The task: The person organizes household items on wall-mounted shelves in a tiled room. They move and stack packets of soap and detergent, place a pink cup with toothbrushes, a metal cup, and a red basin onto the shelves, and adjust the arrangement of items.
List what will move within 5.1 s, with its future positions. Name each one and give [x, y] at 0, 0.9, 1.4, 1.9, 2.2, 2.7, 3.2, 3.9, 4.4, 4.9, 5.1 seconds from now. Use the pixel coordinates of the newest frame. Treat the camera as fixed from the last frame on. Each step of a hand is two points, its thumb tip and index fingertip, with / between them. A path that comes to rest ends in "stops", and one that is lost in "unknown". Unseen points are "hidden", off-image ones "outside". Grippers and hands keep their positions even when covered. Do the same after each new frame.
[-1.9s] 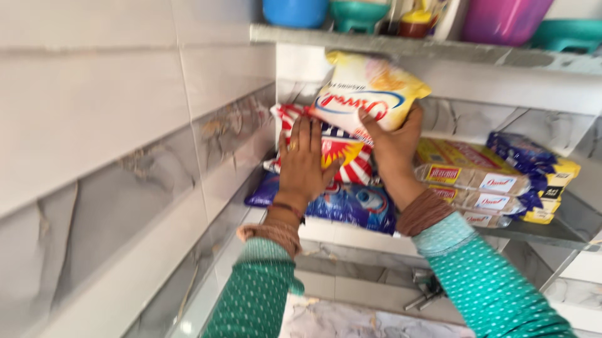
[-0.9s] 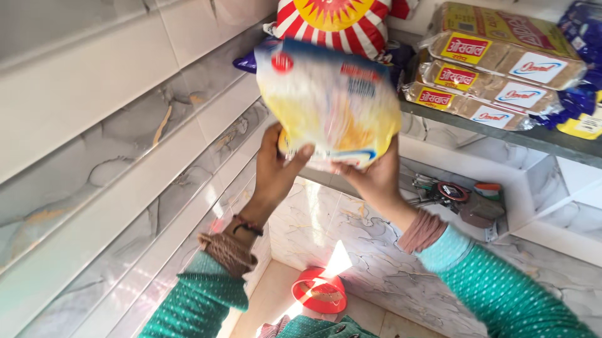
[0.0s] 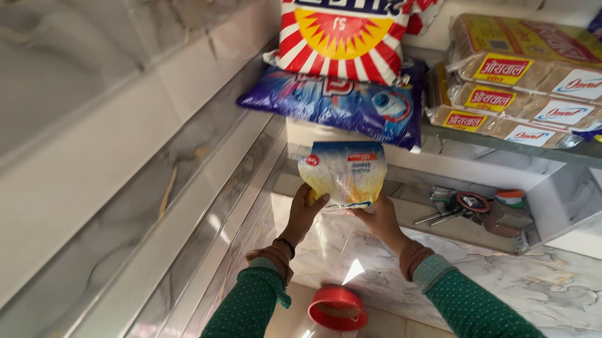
yellow and white Oswal washing powder packet: [343, 175] [334, 165] [331, 178] [323, 176] [297, 162] [287, 145] [282, 145] [286, 138] [313, 165] stops
left hand: [326, 196]/[321, 183] [322, 161]/[322, 169] [322, 170]/[321, 182] [317, 171]/[310, 174] [295, 165]/[288, 164] [303, 189]/[308, 165] [302, 191]/[303, 159] [307, 188]/[300, 158] [302, 195]/[302, 169] [348, 127]/[346, 112] [356, 79]/[330, 39]
right hand: [349, 210]/[356, 194] [394, 161]/[389, 167] [373, 192]/[381, 173] [351, 205]/[363, 184] [322, 188]/[335, 172] [318, 169]/[327, 162] [318, 181]/[324, 155] [311, 195]/[311, 160] [316, 207]/[318, 177] [335, 184]/[335, 172] [365, 135]/[376, 111]

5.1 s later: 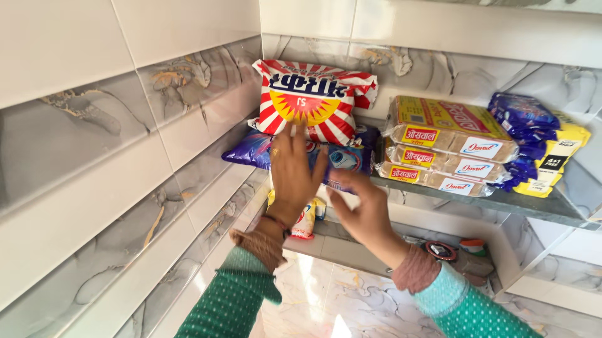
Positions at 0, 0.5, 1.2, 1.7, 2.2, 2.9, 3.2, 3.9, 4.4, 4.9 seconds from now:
red and white striped detergent bag: [310, 101] [312, 107] [309, 105] [302, 107] [295, 115] [284, 138] [285, 159] [304, 224] [325, 247] [349, 248]
left hand: [320, 148]/[299, 122] [272, 96]/[266, 104] [286, 103]/[268, 101] [253, 110]/[261, 106] [235, 115]/[253, 102] [223, 143]/[239, 122] [216, 167]/[232, 140] [233, 232]/[250, 203] [265, 241]/[279, 226] [308, 243]/[313, 241]
right hand: [328, 190]/[334, 172] [324, 109]/[383, 85] [310, 131]/[383, 86] [306, 146]/[377, 94] [302, 162]/[369, 113] [311, 179]/[355, 157] [315, 197]/[367, 176] [333, 270]/[393, 241] [348, 295]/[400, 255] [366, 287]/[408, 249]

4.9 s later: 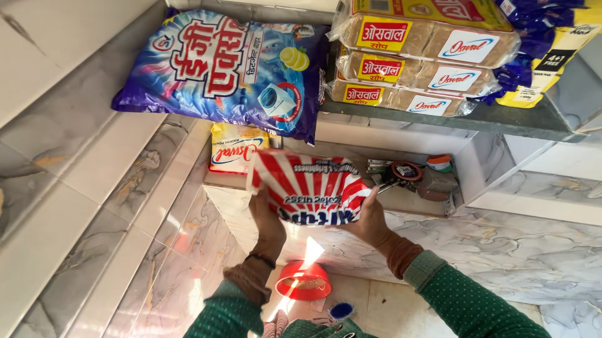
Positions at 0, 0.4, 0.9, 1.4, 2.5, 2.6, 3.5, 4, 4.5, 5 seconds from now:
red and white striped detergent bag: [309, 190] [325, 165] [324, 162] [325, 164] [320, 171] [319, 171] [324, 171] [325, 168] [316, 179] [316, 179]
left hand: [261, 189]/[268, 185] [291, 161]/[291, 163] [294, 158]/[294, 153] [291, 149]/[292, 154] [303, 197]/[298, 161] [304, 196]/[299, 162] [313, 187]/[304, 147] [309, 198]/[325, 172] [320, 218]/[325, 177] [320, 237]/[320, 193]
right hand: [330, 227]/[373, 185] [332, 196]/[369, 154] [335, 192]/[371, 146] [336, 190]/[376, 145] [337, 197]/[340, 140] [338, 196]/[340, 141] [340, 193]/[358, 159] [334, 217]/[339, 180] [332, 228]/[337, 189] [348, 252]/[354, 212]

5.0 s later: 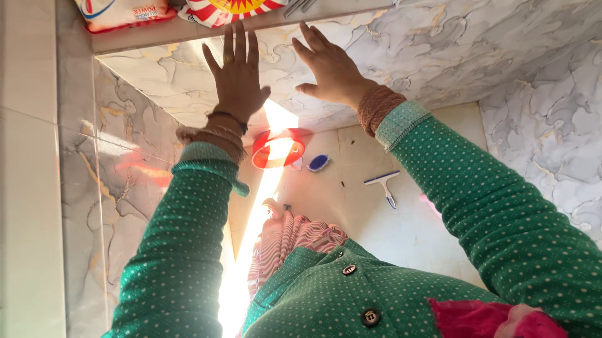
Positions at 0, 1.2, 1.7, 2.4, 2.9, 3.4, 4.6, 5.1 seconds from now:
red and white striped detergent bag: [232, 8] outside outside [255, 8] [250, 1] outside stops
left hand: [268, 88]/[249, 29] [251, 58]/outside [232, 42]/outside [231, 64]/[219, 7] [225, 14]/outside outside [246, 58]/outside [281, 158]/[256, 101]
right hand: [301, 90]/[295, 40] [278, 21]/outside [271, 14]/outside [269, 28]/[295, 11] [264, 19]/outside outside [264, 78]/outside [295, 122]/[294, 75]

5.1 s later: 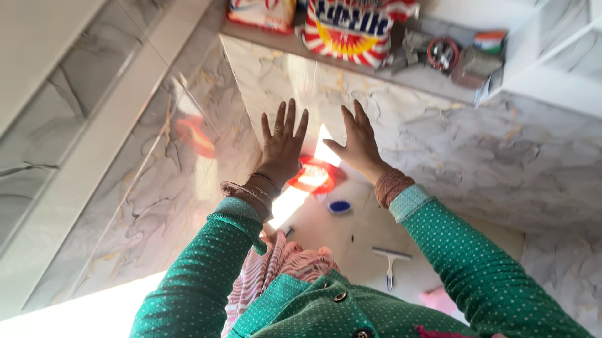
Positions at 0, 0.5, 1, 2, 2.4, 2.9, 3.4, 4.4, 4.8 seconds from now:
red plastic basin: [315, 176] [315, 176] [315, 176] [303, 196] [303, 202] [293, 211] [306, 210] outside outside
left hand: [300, 163]/[305, 109] [285, 201]/[290, 161] [269, 207]/[272, 175] [271, 228]/[272, 200] [275, 227]/[275, 199] [285, 231]/[285, 200] [289, 232]/[280, 197] outside outside
right hand: [326, 143]/[345, 107] [319, 189]/[333, 165] [299, 208]/[310, 190] [307, 215]/[314, 204] [305, 219]/[310, 213] [301, 219]/[308, 212] [322, 199]/[325, 191] outside outside

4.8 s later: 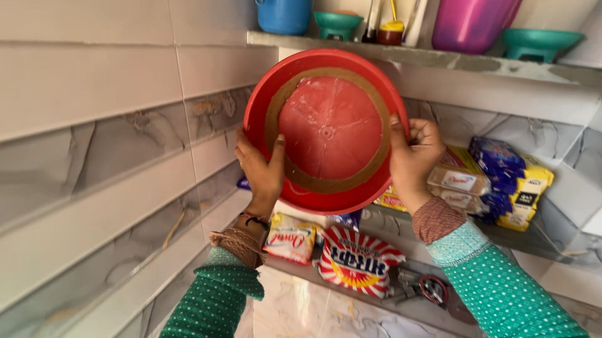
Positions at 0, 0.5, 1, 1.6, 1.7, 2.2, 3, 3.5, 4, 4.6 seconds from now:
red plastic basin: [325, 131] [322, 115] [316, 118] [320, 113] [319, 110] [313, 106] [314, 107] [323, 108] stops
left hand: [282, 138]/[237, 126] [286, 121]/[244, 108] [289, 146]/[249, 124] [295, 151]/[258, 129] [299, 157]/[261, 136] [353, 195]/[332, 163] [360, 195]/[341, 164] [441, 214]/[445, 166] [437, 220]/[446, 166] [447, 218]/[455, 169]
right hand: [395, 119]/[403, 127] [384, 103]/[393, 110] [378, 107]/[389, 105] [379, 116]/[398, 101] [376, 123]/[398, 104] [365, 143]/[399, 113] [421, 157]/[446, 137] [437, 181]/[453, 155] [439, 186]/[453, 156] [501, 184]/[531, 164]

